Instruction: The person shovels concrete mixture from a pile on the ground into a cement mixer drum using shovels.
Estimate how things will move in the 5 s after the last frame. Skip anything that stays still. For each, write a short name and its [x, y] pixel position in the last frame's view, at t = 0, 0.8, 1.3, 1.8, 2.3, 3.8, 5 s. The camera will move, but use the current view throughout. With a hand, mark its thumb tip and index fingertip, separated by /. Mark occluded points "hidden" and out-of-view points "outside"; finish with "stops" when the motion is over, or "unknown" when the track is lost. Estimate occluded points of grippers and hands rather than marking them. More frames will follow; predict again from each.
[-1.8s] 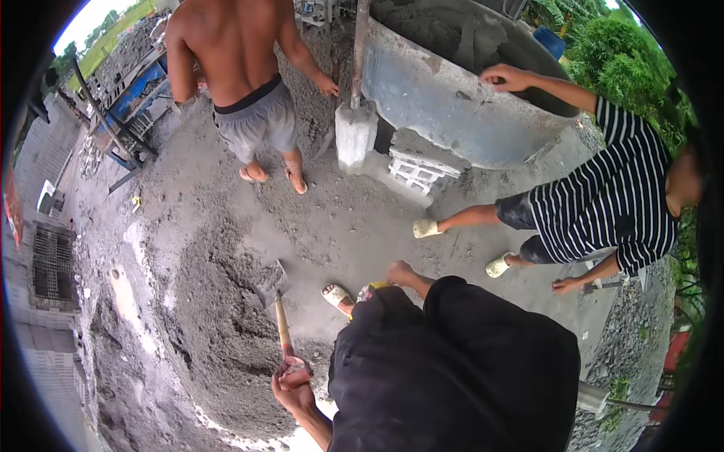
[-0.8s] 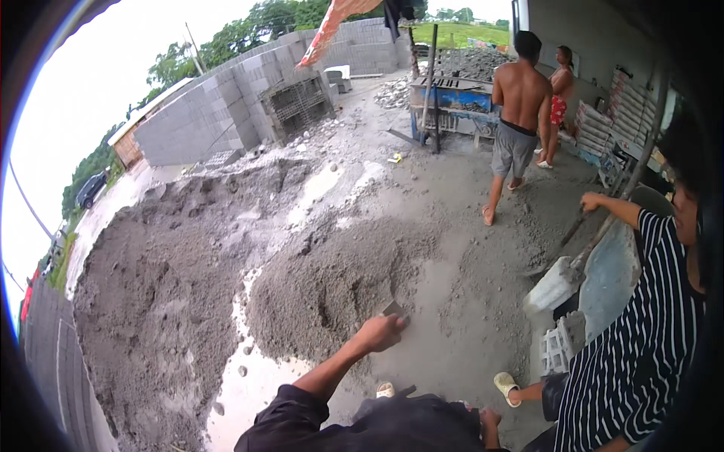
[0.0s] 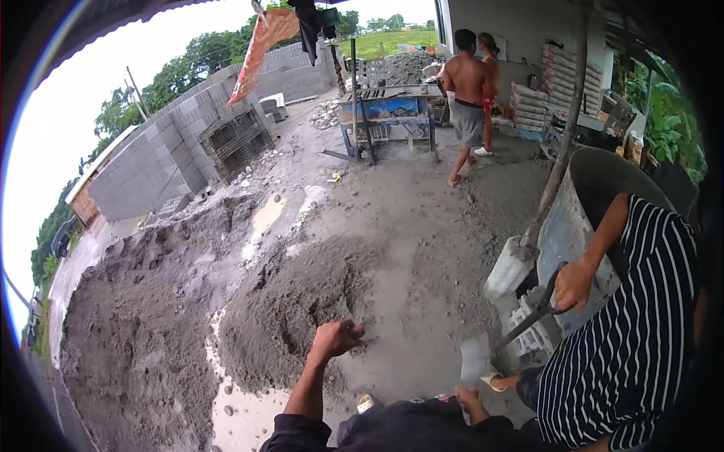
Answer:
wooden shovel with red handle: [358, 332] [360, 341] [345, 334] [314, 300] [320, 287] [356, 391] [353, 402]
left hand: [359, 339]/[351, 328] [372, 361]/[361, 344] [355, 357]/[344, 346] [309, 283]/[297, 286] [316, 263]/[306, 267] outside/[368, 451] outside
right hand: [455, 384]/[455, 389] [463, 395]/[466, 396] [453, 394]/[457, 394] [448, 354]/[450, 360] [452, 307]/[454, 314] [383, 354]/[392, 356] [340, 394]/[342, 394]

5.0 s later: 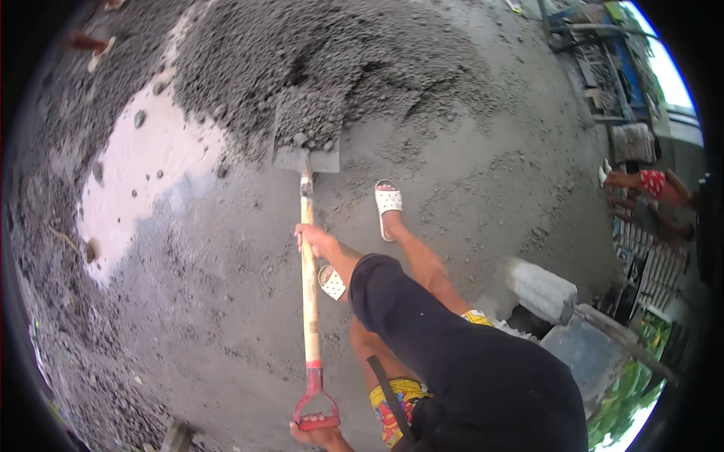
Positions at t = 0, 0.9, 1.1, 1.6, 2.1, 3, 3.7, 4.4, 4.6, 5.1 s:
wooden shovel with red handle: [309, 271] outside outside outside [389, 383] [332, 189] [456, 380] outside outside outside
left hand: [286, 421]/[305, 417] outside outside outside [172, 447]/outside [260, 344]/[281, 348] outside outside outside [293, 423]/[263, 417]
right hand: [295, 227]/[298, 230] outside outside outside [466, 296]/[461, 306] [326, 153]/[331, 156] [482, 321]/[481, 328] [547, 451]/outside outside outside

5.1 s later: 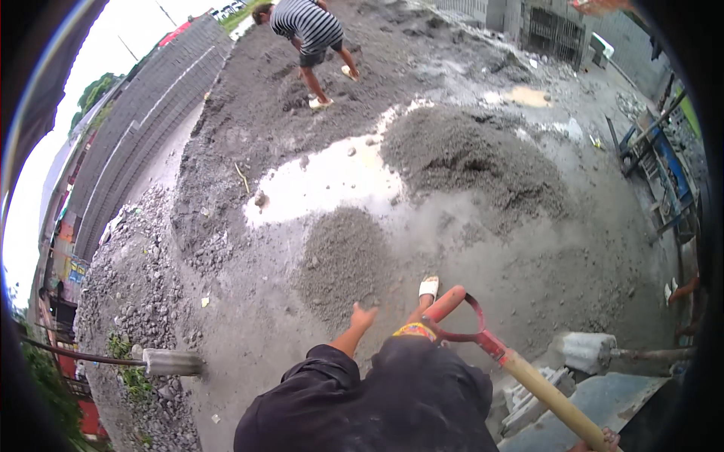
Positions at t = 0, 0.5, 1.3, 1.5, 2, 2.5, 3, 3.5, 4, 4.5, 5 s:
wooden shovel with red handle: [560, 405] [545, 364] [541, 362] [542, 321] [508, 199] [509, 187] [520, 185] [512, 182] [502, 181] [504, 173] [492, 165]
left hand: [371, 305]/[349, 297] [347, 285]/[347, 283] [380, 317]/[386, 316] [372, 309]/[378, 316] [335, 230]/[342, 244] [347, 215]/[358, 226] [352, 208]/[369, 216] [347, 206]/[364, 215] [344, 212]/[363, 217] [339, 220]/[368, 229] [318, 211]/[343, 215]
right hand: [617, 439]/[614, 437] [629, 390]/[620, 394] [653, 361]/[643, 358] [647, 294]/[638, 287] [595, 159]/[586, 164] [594, 148]/[587, 153] [605, 151]/[597, 154] [598, 151]/[591, 154] [588, 137]/[578, 142] [579, 119]/[571, 127] [587, 125]/[577, 131]

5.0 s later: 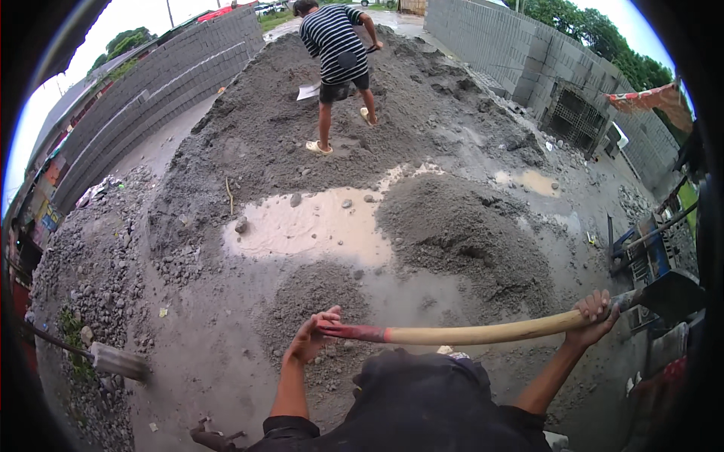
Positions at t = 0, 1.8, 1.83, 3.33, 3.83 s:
wooden shovel with red handle: [515, 331] [460, 279] [464, 274] [470, 228] [473, 218]
left hand: [307, 314]/[334, 319] [473, 350]/[448, 339] [484, 329]/[462, 320] [468, 248]/[463, 244] [476, 236]/[471, 235]
right hand: [617, 299]/[605, 303] [445, 267]/[446, 270] [447, 262]/[448, 265] [441, 237]/[441, 241] [457, 228]/[458, 232]

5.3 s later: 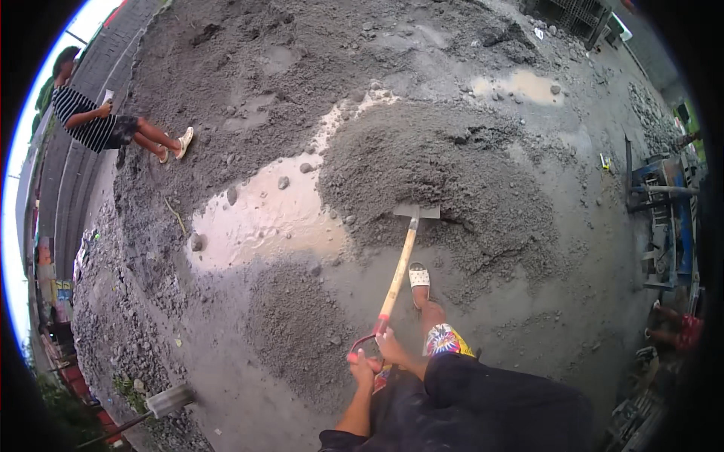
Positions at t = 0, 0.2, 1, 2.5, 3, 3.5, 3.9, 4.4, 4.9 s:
wooden shovel with red handle: [399, 275] [407, 283] [416, 274] outside outside outside outside outside outside
left hand: [362, 344]/[368, 349] [360, 353]/[369, 356] [356, 352]/[373, 353] outside outside outside outside [366, 422]/[365, 428] [310, 428]/[316, 431]
right hand: [381, 327]/[390, 322] [399, 306]/[416, 311] [414, 256]/[417, 259] outside outside outside outside outside outside

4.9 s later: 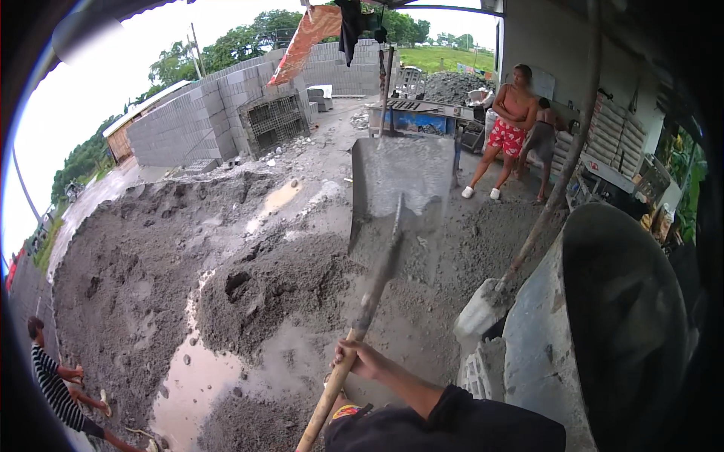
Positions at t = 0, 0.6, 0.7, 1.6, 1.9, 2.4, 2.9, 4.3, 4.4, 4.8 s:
wooden shovel with red handle: [343, 367] [324, 363] [326, 370] [292, 331] [294, 320] [287, 320] [300, 315] [427, 304] [445, 317] [469, 357]
left hand: outside [317, 428]/[301, 422] [326, 424]/[316, 421] [264, 359]/[268, 367] [271, 347]/[275, 353] [263, 346]/[269, 352] [261, 350]/[272, 355] [268, 306]/[273, 323] [287, 315]/[292, 326] [311, 329]/[317, 335]
right hand: [341, 341]/[342, 348] [322, 376]/[325, 377] [323, 381]/[326, 382] [294, 343]/[296, 346] [294, 334]/[297, 336] [287, 332]/[290, 339] [301, 307]/[305, 310] [485, 278]/[485, 287] [504, 300]/[503, 307] [522, 350]/[516, 352]

